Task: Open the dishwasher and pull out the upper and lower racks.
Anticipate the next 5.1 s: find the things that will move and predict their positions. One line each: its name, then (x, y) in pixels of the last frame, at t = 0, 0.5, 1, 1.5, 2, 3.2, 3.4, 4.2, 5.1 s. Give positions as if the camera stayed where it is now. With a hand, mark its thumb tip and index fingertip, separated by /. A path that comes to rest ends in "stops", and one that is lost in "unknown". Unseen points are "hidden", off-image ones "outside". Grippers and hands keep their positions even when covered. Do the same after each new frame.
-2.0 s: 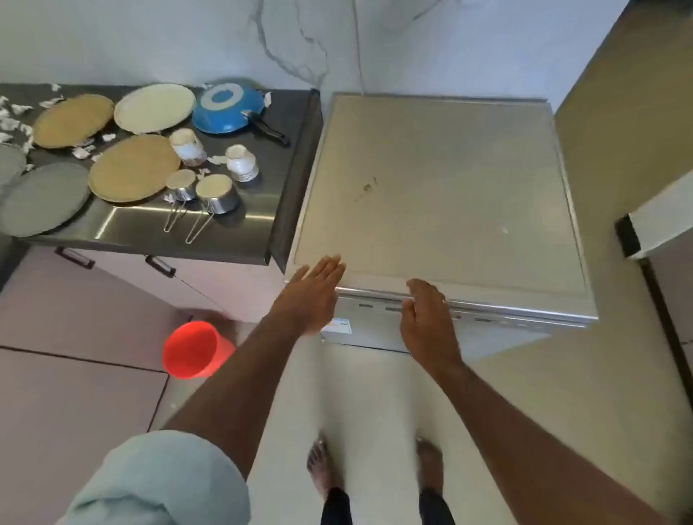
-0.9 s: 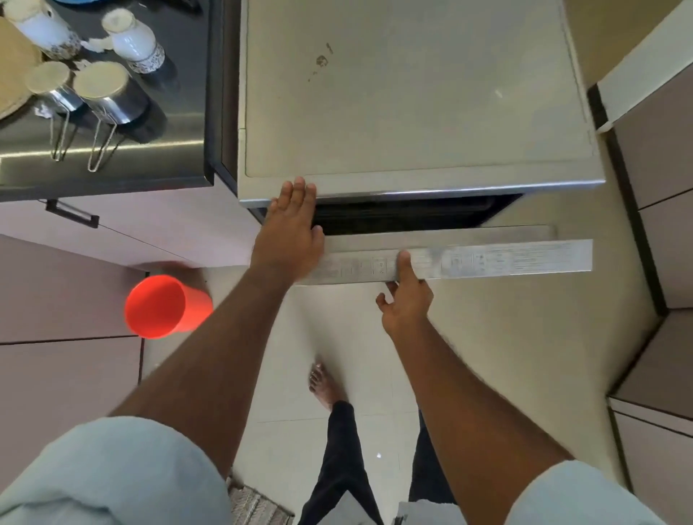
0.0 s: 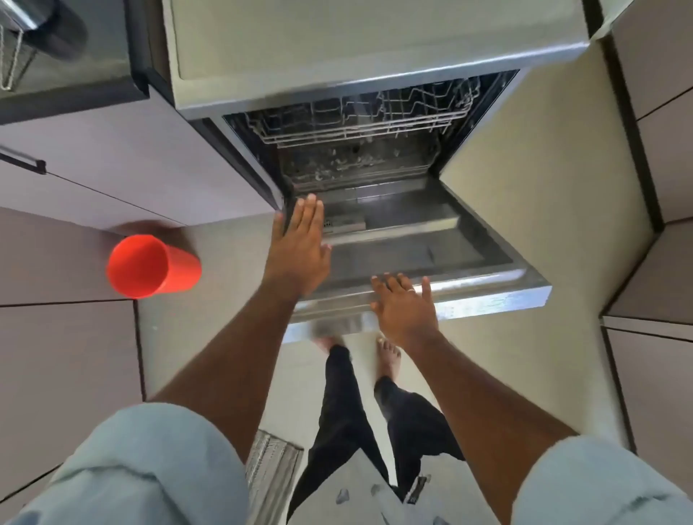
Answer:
stainless steel dishwasher door: (392, 247) (381, 269) (373, 277) (374, 275) (372, 275) (376, 282) stops
upper wire dishwasher rack: (363, 112) (363, 112) (363, 112) (363, 112) (363, 112) (363, 112) (363, 112) (361, 121) (364, 161)
left hand: (326, 242)/(316, 202) (362, 341)/(354, 316) (362, 369)/(357, 346) (362, 362)/(359, 342) (366, 359)/(363, 337) (345, 179)/(336, 136) (343, 164)/(333, 122) (341, 188)/(330, 145) (337, 233)/(345, 214)
right hand: (377, 298)/(376, 273) (389, 359)/(381, 334) (386, 369)/(378, 350) (382, 367)/(377, 347) (381, 357)/(377, 340) (382, 161)/(375, 123) (379, 152)/(373, 113) (386, 170)/(377, 135) (397, 228)/(388, 209)

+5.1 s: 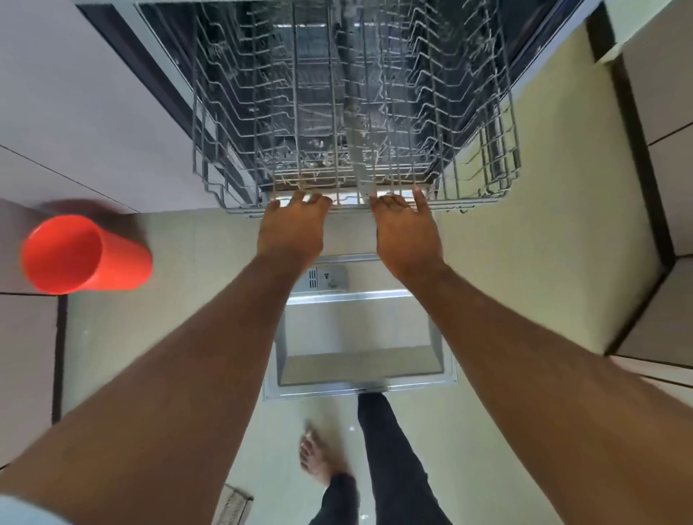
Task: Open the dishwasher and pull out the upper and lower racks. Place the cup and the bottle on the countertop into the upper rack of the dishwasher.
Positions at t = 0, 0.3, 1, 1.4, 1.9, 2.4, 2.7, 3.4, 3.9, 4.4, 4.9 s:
upper wire dishwasher rack: (349, 97) (354, 111) (362, 115) (362, 133) (362, 176) (358, 184) stops
left hand: (307, 220)/(321, 196) (312, 224)/(333, 205) (316, 223)/(334, 211) (316, 264)/(331, 252) (313, 317)/(330, 304) (310, 332)/(320, 316) (305, 337)/(314, 307) (305, 344)/(305, 310) unknown
right hand: (389, 220)/(379, 194) (399, 227)/(383, 212) (407, 225)/(401, 231) (406, 258)/(401, 263) (411, 314)/(405, 321) (400, 328)/(398, 314) (398, 330)/(392, 307) (385, 337)/(383, 303) outside unknown

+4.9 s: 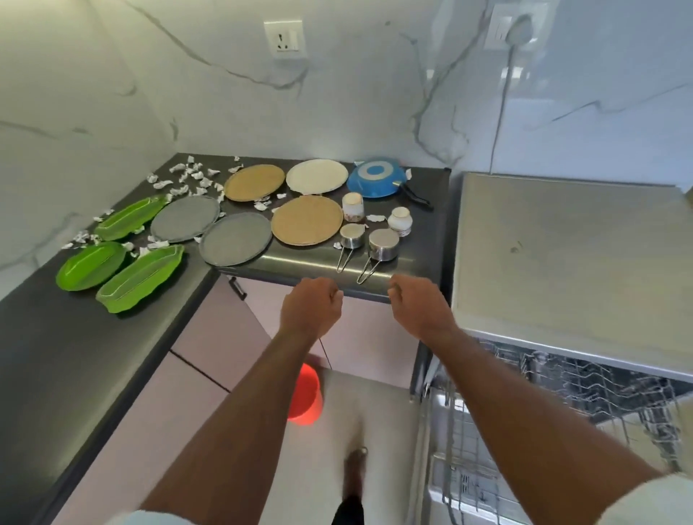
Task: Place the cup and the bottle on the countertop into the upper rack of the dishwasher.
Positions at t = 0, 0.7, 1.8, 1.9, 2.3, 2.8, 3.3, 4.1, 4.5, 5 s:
small steel cup with wire handle: (352, 236) (352, 236) (365, 252) (373, 264) (470, 368) (486, 432) (477, 437) (465, 443) stops
larger steel cup with wire handle: (383, 244) (383, 244) (410, 261) (421, 273) (532, 378) (546, 439) (513, 430) (490, 417) (479, 409) (476, 406)
left hand: (337, 289)/(331, 304) (353, 236)/(335, 225) (377, 261)/(357, 248) (386, 273)/(365, 259) (493, 388)/(465, 360) (505, 451)/(479, 416) (472, 457)/(462, 430) (469, 435)/(460, 420) (457, 424)/(455, 406) (453, 422)/(455, 403)
right hand: (396, 286)/(395, 293) (362, 245)/(395, 229) (392, 270)/(423, 249) (402, 281)/(433, 258) (514, 387)/(545, 366) (526, 445)/(561, 429) (494, 435)/(526, 422) (480, 432)/(503, 405) (473, 430)/(492, 396) (471, 428)/(487, 391)

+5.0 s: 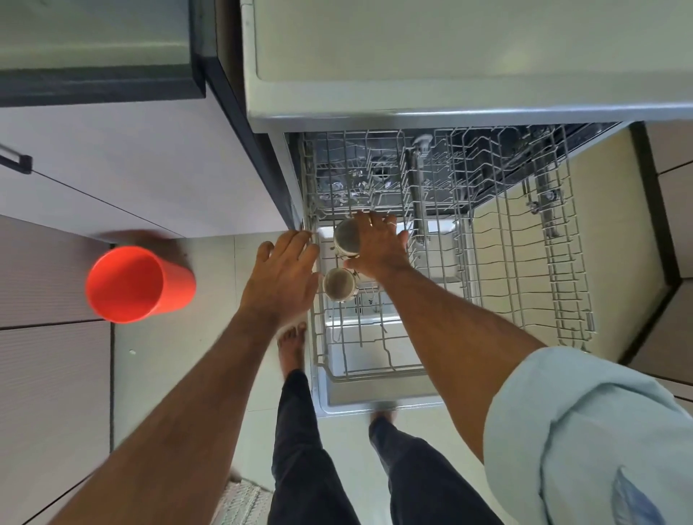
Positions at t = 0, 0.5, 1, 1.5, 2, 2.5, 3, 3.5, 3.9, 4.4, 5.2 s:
white patterned mug with tan base: outside outside outside outside outside outside outside outside (299, 185) (343, 195) hidden
white tapered patterned cup: outside outside outside outside outside outside outside outside (379, 174) (387, 190) (362, 173)
left hand: (312, 275)/(312, 248) (286, 222)/(281, 211) outside outside outside outside outside outside (335, 194)/(280, 157) (341, 215)/(330, 175) (328, 205)/(332, 188)
right hand: (343, 268)/(359, 214) (362, 215)/(359, 189) (284, 15)/outside outside outside outside outside (194, 17)/outside (359, 202)/(384, 142) (374, 213)/(393, 175) (360, 197)/(366, 163)

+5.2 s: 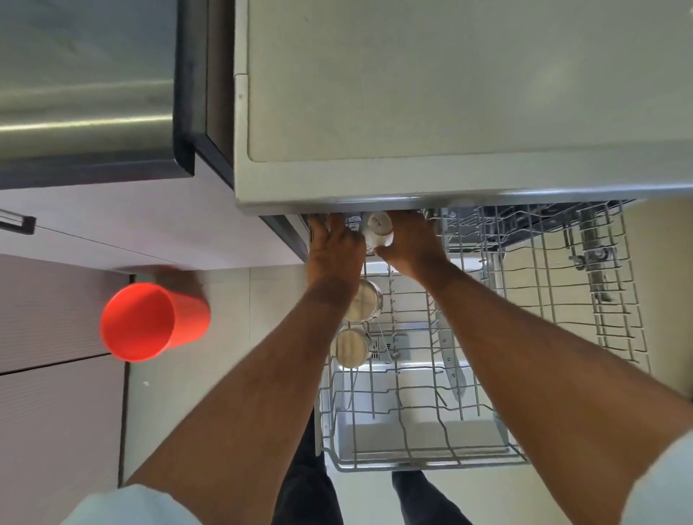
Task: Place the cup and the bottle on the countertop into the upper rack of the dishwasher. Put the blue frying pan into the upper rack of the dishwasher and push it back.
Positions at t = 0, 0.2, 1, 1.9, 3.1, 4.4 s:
blue frying pan with black handle: outside outside outside outside outside (447, 121)
left hand: (339, 264)/(344, 244) (334, 266)/(342, 234) (327, 298)/(324, 274) outside outside (399, 313)/(371, 279)
right hand: (375, 253)/(382, 215) (370, 247)/(377, 210) (381, 288)/(377, 228) outside outside (579, 310)/(581, 285)

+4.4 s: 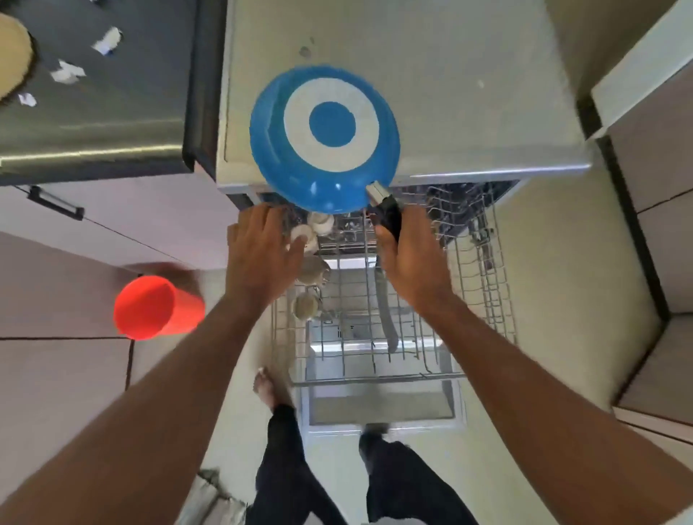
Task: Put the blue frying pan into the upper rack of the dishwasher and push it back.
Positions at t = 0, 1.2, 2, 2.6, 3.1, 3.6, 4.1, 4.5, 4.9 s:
upper wire dishwasher rack: (384, 287) (384, 287) (384, 287) (384, 287) (384, 287) (384, 270) (381, 261) (378, 232) (378, 187)
blue frying pan with black handle: (325, 139) (433, 236) (412, 243) (405, 258) stops
left hand: (302, 240)/(288, 223) (393, 293)/(385, 266) (393, 299)/(388, 273) (379, 324)/(368, 302) (364, 392)/(360, 370) (367, 425)/(361, 383) (358, 410)/(353, 372) (353, 371)/(353, 331) (360, 310)/(354, 266)
right hand: (384, 228)/(398, 222) (438, 282)/(450, 282) (418, 294)/(436, 290) (407, 320)/(418, 296) (383, 387)/(381, 374) (389, 419)/(395, 386) (384, 403)/(389, 372) (387, 364)/(389, 330) (381, 305)/(385, 268)

